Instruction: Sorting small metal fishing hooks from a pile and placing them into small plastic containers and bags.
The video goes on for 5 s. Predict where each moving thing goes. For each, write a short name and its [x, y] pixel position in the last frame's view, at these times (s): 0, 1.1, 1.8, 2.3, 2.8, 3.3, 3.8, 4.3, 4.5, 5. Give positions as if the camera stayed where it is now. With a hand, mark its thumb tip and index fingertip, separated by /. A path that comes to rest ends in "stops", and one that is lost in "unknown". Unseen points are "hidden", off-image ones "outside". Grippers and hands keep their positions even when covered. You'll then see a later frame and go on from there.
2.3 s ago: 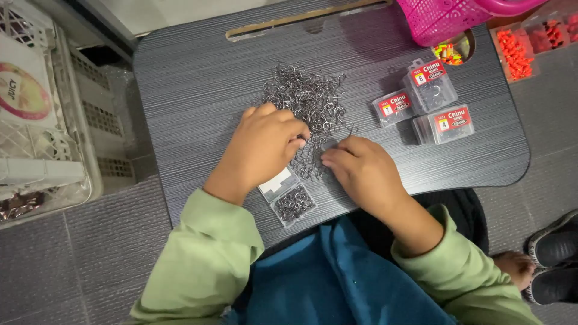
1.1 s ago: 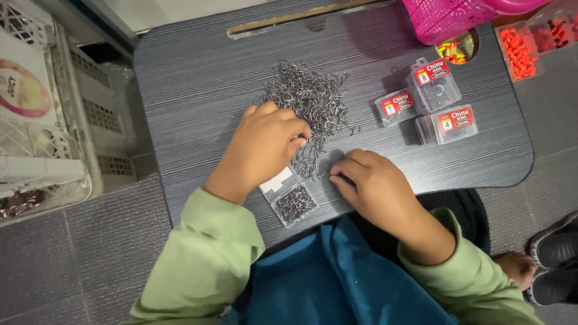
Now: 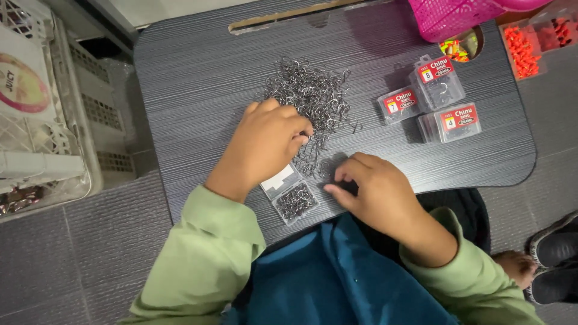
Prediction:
left hand: [304, 138]/[308, 136] [302, 137]/[305, 133] [279, 130]/[283, 114] stops
right hand: [332, 188]/[340, 179] [338, 159]/[336, 153] [329, 165]/[328, 160] [320, 176]/[316, 168] [334, 165]/[335, 157] [329, 166]/[328, 160] [327, 166]/[327, 162] [333, 166]/[336, 150] [337, 162]/[338, 155] [348, 154]/[350, 150]

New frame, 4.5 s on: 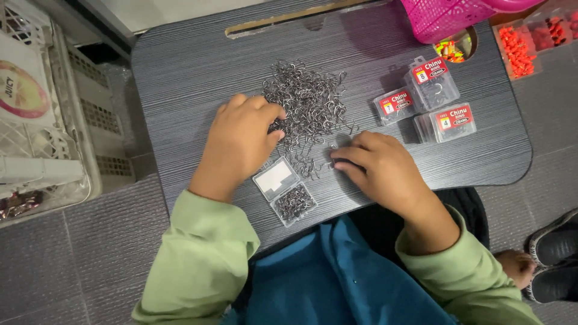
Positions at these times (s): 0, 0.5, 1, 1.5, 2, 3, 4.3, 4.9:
small clear hook box with red size 6 label: [291, 200] [291, 200] [291, 200] [291, 200] [296, 208] [306, 209] [407, 149] [408, 126]
left hand: [276, 134]/[281, 117] [276, 134]/[281, 118] [281, 131]/[282, 116] [272, 177]/[251, 172] [269, 188]/[261, 184] [316, 218]/[303, 191] [413, 197]/[422, 158] [426, 189]/[428, 141]
right hand: [334, 164]/[335, 156] [345, 155]/[346, 151] [332, 170]/[332, 166] [348, 182]/[347, 173] [329, 216]/[328, 203] [339, 215]/[336, 190] [435, 147]/[451, 123] [447, 144]/[478, 106]

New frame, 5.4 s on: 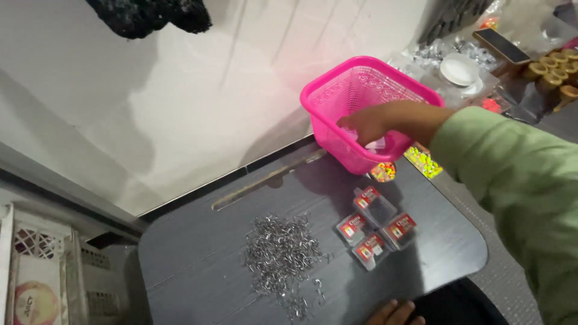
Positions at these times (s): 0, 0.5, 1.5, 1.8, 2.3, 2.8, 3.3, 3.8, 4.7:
clear hinged plastic box with white-backed label: [350, 134] [349, 123] outside outside outside outside outside outside outside
left hand: [408, 322]/[417, 311] outside/[419, 321] outside outside outside outside outside outside outside
right hand: [360, 147]/[346, 136] [361, 140]/[338, 109] outside outside outside outside outside [344, 320]/[340, 310] outside

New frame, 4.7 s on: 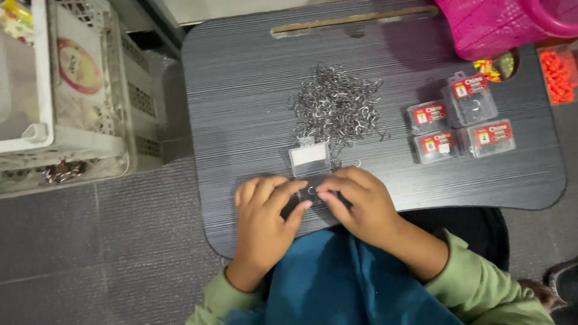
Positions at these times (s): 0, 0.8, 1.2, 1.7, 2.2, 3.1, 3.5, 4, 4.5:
left hand: [308, 204]/[304, 184] [307, 200]/[306, 193] [309, 198]/[303, 190] [303, 194]/[301, 190] [304, 198]/[308, 202] [303, 199]/[302, 194] [314, 209]/[311, 200] [316, 209]/[311, 204] [312, 211]/[305, 184]
right hand: [323, 197]/[321, 187] [322, 191]/[320, 182] [315, 197]/[315, 187] [324, 192]/[313, 183] [326, 189]/[316, 187] [318, 201]/[311, 188] [341, 189]/[341, 179] [394, 138]/[393, 126] [364, 169]/[361, 157]

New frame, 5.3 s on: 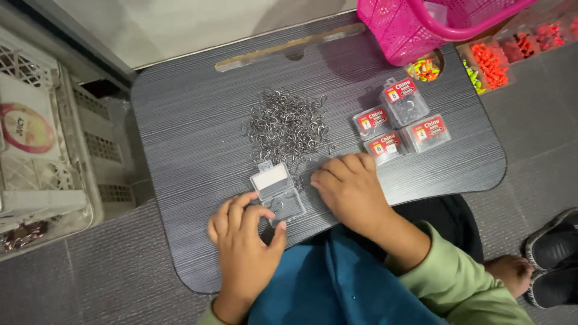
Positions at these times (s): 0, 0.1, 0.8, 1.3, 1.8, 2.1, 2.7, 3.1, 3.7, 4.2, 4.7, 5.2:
clear hinged plastic box with white-backed label: [278, 192] [277, 191] [273, 192] [273, 191] [272, 193] [270, 192] [263, 191] [261, 194] [273, 198] [277, 201] [270, 197] [272, 197]
left hand: [282, 226]/[270, 220] [281, 224]/[269, 218] [278, 224]/[268, 219] [279, 223]/[267, 219] [279, 225]/[267, 220] [279, 225]/[267, 218] [271, 226]/[260, 217] [266, 229]/[257, 219] [279, 227]/[263, 204] [288, 229]/[271, 194] [283, 227]/[276, 205] [275, 223]/[273, 218]
right hand: [314, 184]/[313, 175] [302, 203]/[300, 195] [327, 185]/[314, 174] [318, 195]/[318, 176] [320, 187]/[321, 169] [319, 184]/[317, 179] [308, 179]/[302, 169] [316, 183]/[305, 175] [329, 185]/[317, 178] [311, 201]/[305, 192] [293, 214]/[285, 208] [287, 215]/[280, 209]

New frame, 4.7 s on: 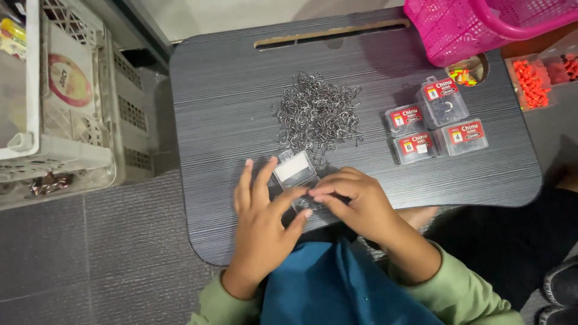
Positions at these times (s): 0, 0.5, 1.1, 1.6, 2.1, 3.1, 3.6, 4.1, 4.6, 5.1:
clear hinged plastic box with white-backed label: [299, 181] [302, 180] [305, 183] stops
left hand: [308, 212]/[304, 190] [301, 207]/[300, 201] [305, 207]/[304, 197] [318, 215]/[308, 191] [318, 215]/[303, 180] [320, 217]/[296, 172] [320, 218]/[292, 164] [320, 217]/[294, 167] [322, 218]/[295, 167] [318, 216]/[293, 168]
right hand: [320, 201]/[313, 194] [315, 201]/[309, 193] [349, 179]/[344, 168] [339, 177]/[340, 169] [345, 176]/[348, 167] [343, 176]/[345, 169] [347, 189]/[347, 183] [348, 190]/[350, 181] [354, 188]/[355, 180] [340, 182]/[343, 170]

